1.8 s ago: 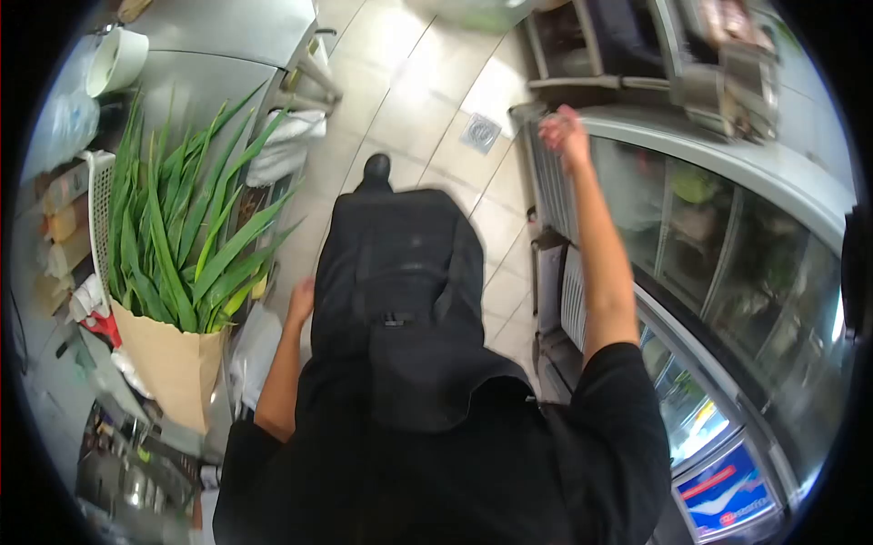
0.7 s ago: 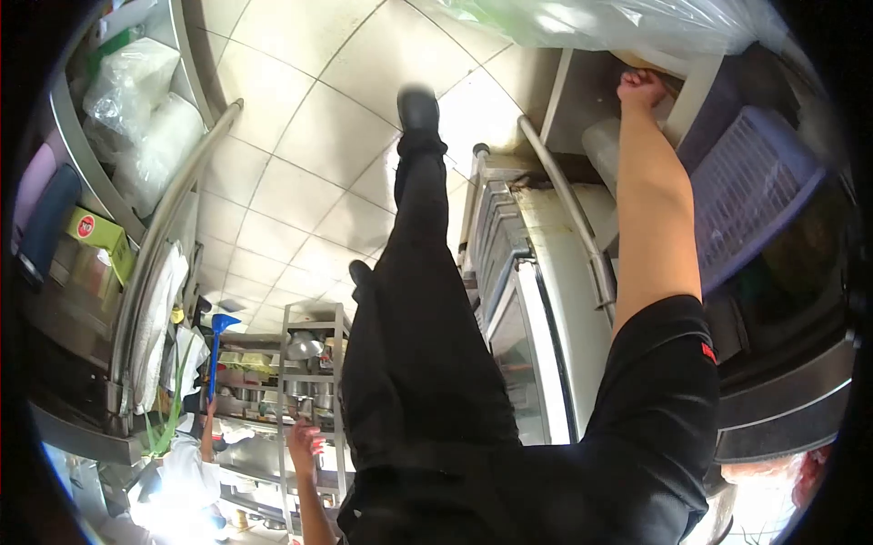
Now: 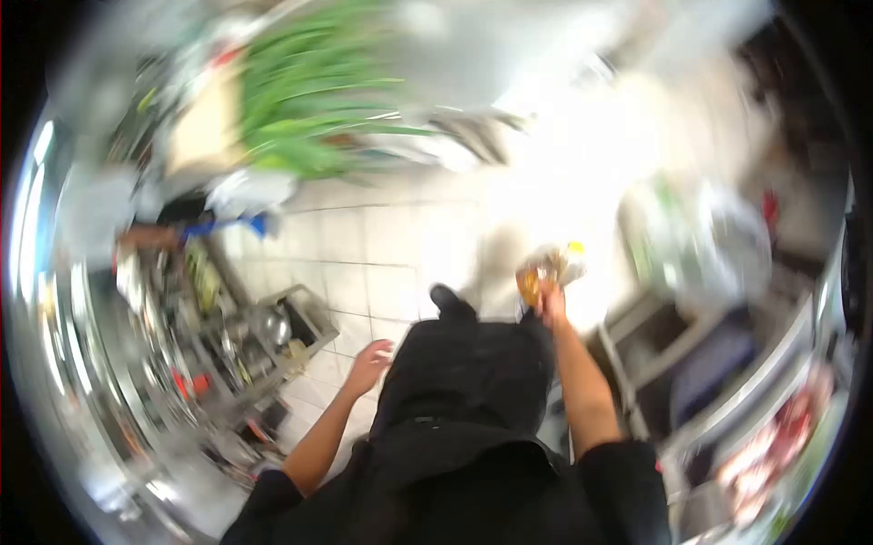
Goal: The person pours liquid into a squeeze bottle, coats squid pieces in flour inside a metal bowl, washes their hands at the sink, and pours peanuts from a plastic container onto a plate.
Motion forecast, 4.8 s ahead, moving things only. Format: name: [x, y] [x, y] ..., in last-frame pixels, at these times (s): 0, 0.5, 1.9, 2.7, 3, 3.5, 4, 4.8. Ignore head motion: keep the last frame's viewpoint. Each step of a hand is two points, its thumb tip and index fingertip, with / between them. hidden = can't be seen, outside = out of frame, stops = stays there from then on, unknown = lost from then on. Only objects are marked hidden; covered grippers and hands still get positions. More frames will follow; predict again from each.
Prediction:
large clear plastic oil jug: [547, 272] [275, 317] [151, 309] [144, 324] [141, 311] [136, 319] stops
yellow jug cap: [574, 248] [284, 326] [157, 327] [147, 341] [151, 347] [162, 344] stops
translucent squeeze bottle: hidden hidden hidden hidden hidden hidden [99, 441] [123, 338]
left hand: [385, 356]/[389, 340] [262, 353]/[249, 334] [153, 329]/[151, 328] [142, 342]/[146, 345] [146, 346]/[150, 348] [134, 374]/[131, 380] [94, 440]/[90, 443] [126, 334]/[125, 342]
right hand: [547, 275]/[543, 283] [293, 297]/[294, 288] [151, 304]/[153, 302] [141, 320]/[141, 317] [137, 307]/[138, 304] [131, 312]/[133, 312] [130, 321]/[132, 320] [119, 337]/[124, 340]

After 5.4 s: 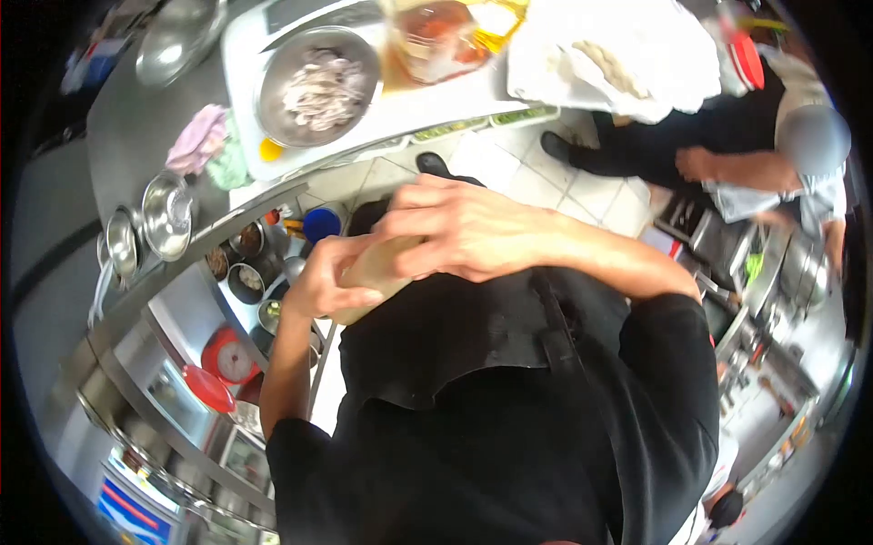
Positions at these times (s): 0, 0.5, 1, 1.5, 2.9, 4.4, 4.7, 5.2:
large clear plastic oil jug: [453, 34] [453, 34] [453, 34] [460, 26] [269, 287] hidden [239, 313] [221, 305]
translucent squeeze bottle: [371, 275] [276, 286] [237, 260] [215, 233] [260, 208] [276, 209] [278, 208] [273, 203]
squeeze bottle nozzle cap: [412, 249] [334, 226] [395, 106] stops
left hand: [374, 296]/[394, 239] [275, 298]/[311, 261] [234, 278]/[247, 221] [231, 248]/[209, 195] [271, 221]/[246, 176] [283, 219]/[262, 180] [283, 219]/[266, 180] [282, 215]/[260, 175]
right hand: [429, 272]/[410, 258] [341, 244]/[324, 229] [459, 78]/[506, 66] [535, 21]/[525, 23] [365, 263]/[413, 281] unknown

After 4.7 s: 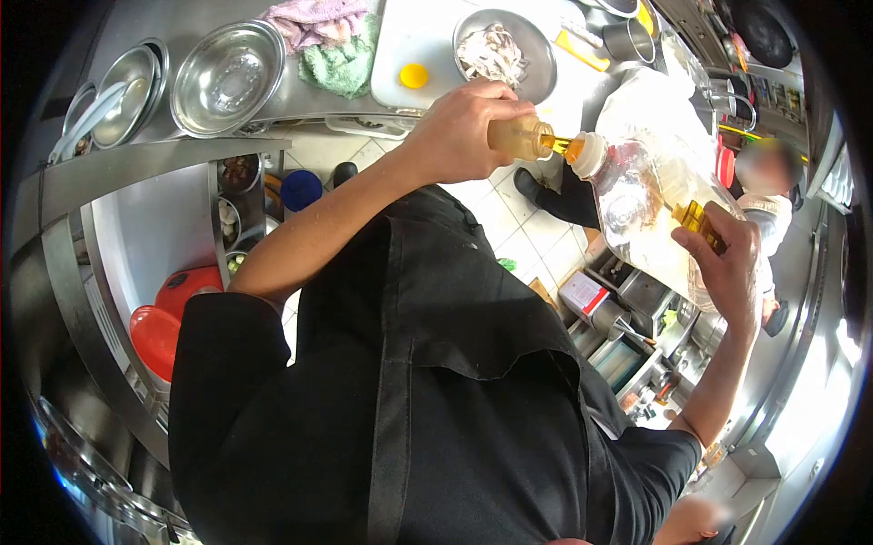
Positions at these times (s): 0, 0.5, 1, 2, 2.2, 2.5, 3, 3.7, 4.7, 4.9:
large clear plastic oil jug: [652, 213] [654, 203] [654, 194] [617, 80] [614, 75] [607, 80] stops
translucent squeeze bottle: [518, 138] [522, 131] [526, 123] [447, 86] [423, 80] [427, 6] [430, 1] stops
squeeze bottle nozzle cap: [553, 113] [553, 113] [553, 113] [553, 113] [553, 113] [554, 113] [719, 136] [709, 78] [726, 80] [709, 74]
left hand: [507, 149]/[532, 110] [514, 145]/[536, 103] [517, 141]/[543, 94] [457, 114]/[452, 50] [434, 103]/[421, 36] [443, 18]/outside [446, 7]/outside [444, 15]/outside [442, 19]/outside [442, 18]/outside
right hand: [679, 228]/[711, 240] [676, 217]/[711, 230] [675, 208]/[710, 224] [673, 133]/[652, 117] [662, 117]/[639, 106] [555, 114]/[577, 114] [700, 129]/[720, 124] [708, 72]/[714, 69] [712, 73]/[720, 49] [707, 80]/[714, 66]

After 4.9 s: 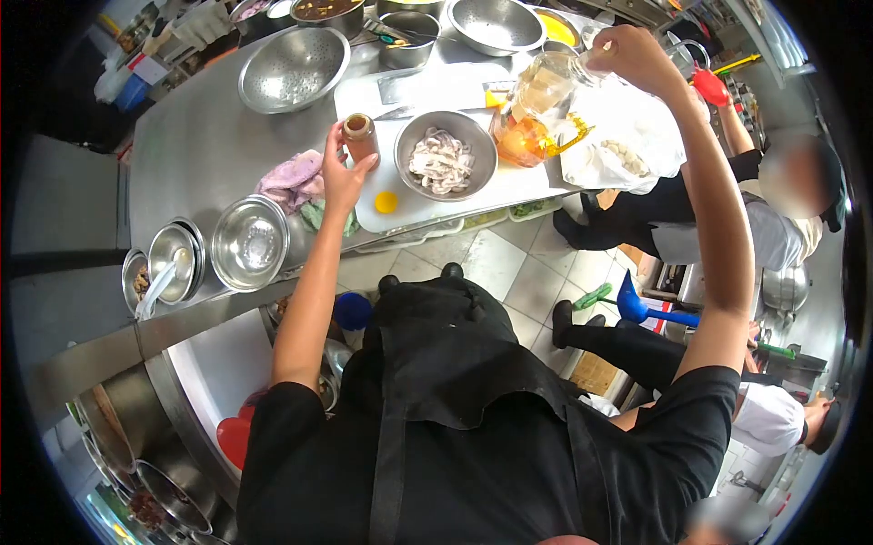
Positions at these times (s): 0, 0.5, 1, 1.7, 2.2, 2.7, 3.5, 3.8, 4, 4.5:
translucent squeeze bottle: [360, 140] [369, 141] [348, 154] [361, 159] [370, 162] [359, 161] [363, 163] [369, 170] [367, 164] [377, 171]
squeeze bottle nozzle cap: [596, 59] [382, 97] [311, 161] [330, 179] [338, 170] [300, 182] [291, 200] [337, 177] [299, 196] [314, 201]
left hand: [375, 152]/[343, 118] [384, 155]/[357, 115] [370, 170]/[337, 122] [382, 178]/[351, 134] [384, 181]/[362, 135] [374, 182]/[351, 130] [379, 185]/[357, 136] [385, 188]/[363, 137] [383, 186]/[361, 138] [391, 191]/[371, 147]
right hand: [600, 65]/[600, 44] [421, 99]/[382, 72] [362, 147]/[333, 117] [388, 146]/[336, 136] [383, 152]/[372, 126] [382, 147]/[339, 130] [381, 158]/[336, 145] [395, 155]/[382, 119] [373, 162]/[339, 132] [370, 175]/[360, 145]

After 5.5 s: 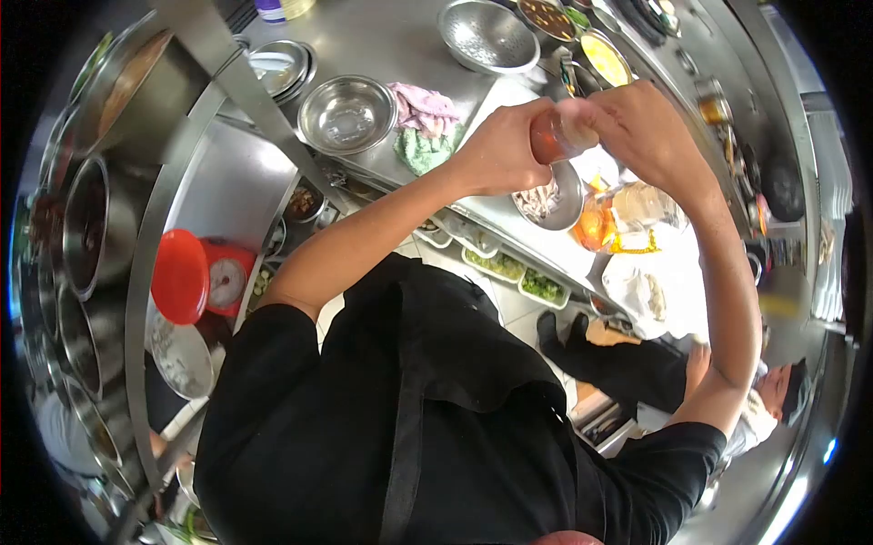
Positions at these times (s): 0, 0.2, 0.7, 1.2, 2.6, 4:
large clear plastic oil jug: [626, 218] [626, 218] [626, 218] [626, 218] [626, 218] [643, 208]
translucent squeeze bottle: [548, 136] [553, 146] [502, 299] [389, 350] [518, 279] [576, 272]
squeeze bottle nozzle cap: [576, 125] [597, 145] [529, 299] [433, 416] [520, 270] [574, 231]
left hand: [546, 161]/[555, 124] [560, 180]/[560, 134] [541, 320]/[521, 253] [427, 369]/[370, 331] [532, 295]/[531, 253] [655, 263]/[643, 240]
right hand: [573, 117]/[579, 107] [594, 156]/[600, 126] [542, 333]/[505, 245] [445, 462]/[392, 386] [503, 322]/[524, 256] [579, 277]/[575, 261]

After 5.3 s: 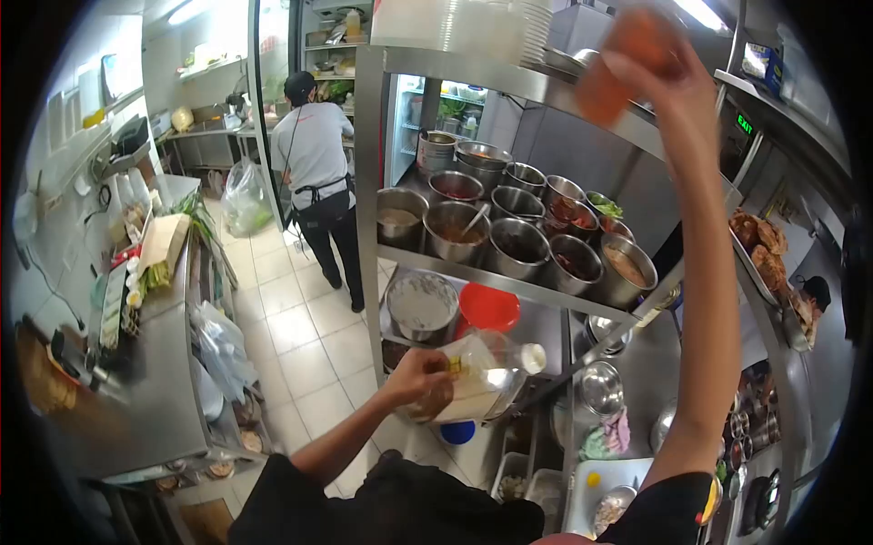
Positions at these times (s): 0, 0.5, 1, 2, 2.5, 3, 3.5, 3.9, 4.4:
large clear plastic oil jug: [477, 376] [467, 369] [459, 362] [419, 339] [459, 347] [487, 332] [480, 355] [458, 377] [477, 391]
yellow jug cap: [593, 478] [593, 478] [593, 478] [593, 478] [593, 478] [593, 478] [593, 478] [576, 457] [544, 418]
translucent squeeze bottle: [628, 65] [560, 56] [510, 54] [494, 11] [479, 6] [476, 54] hidden hidden hidden

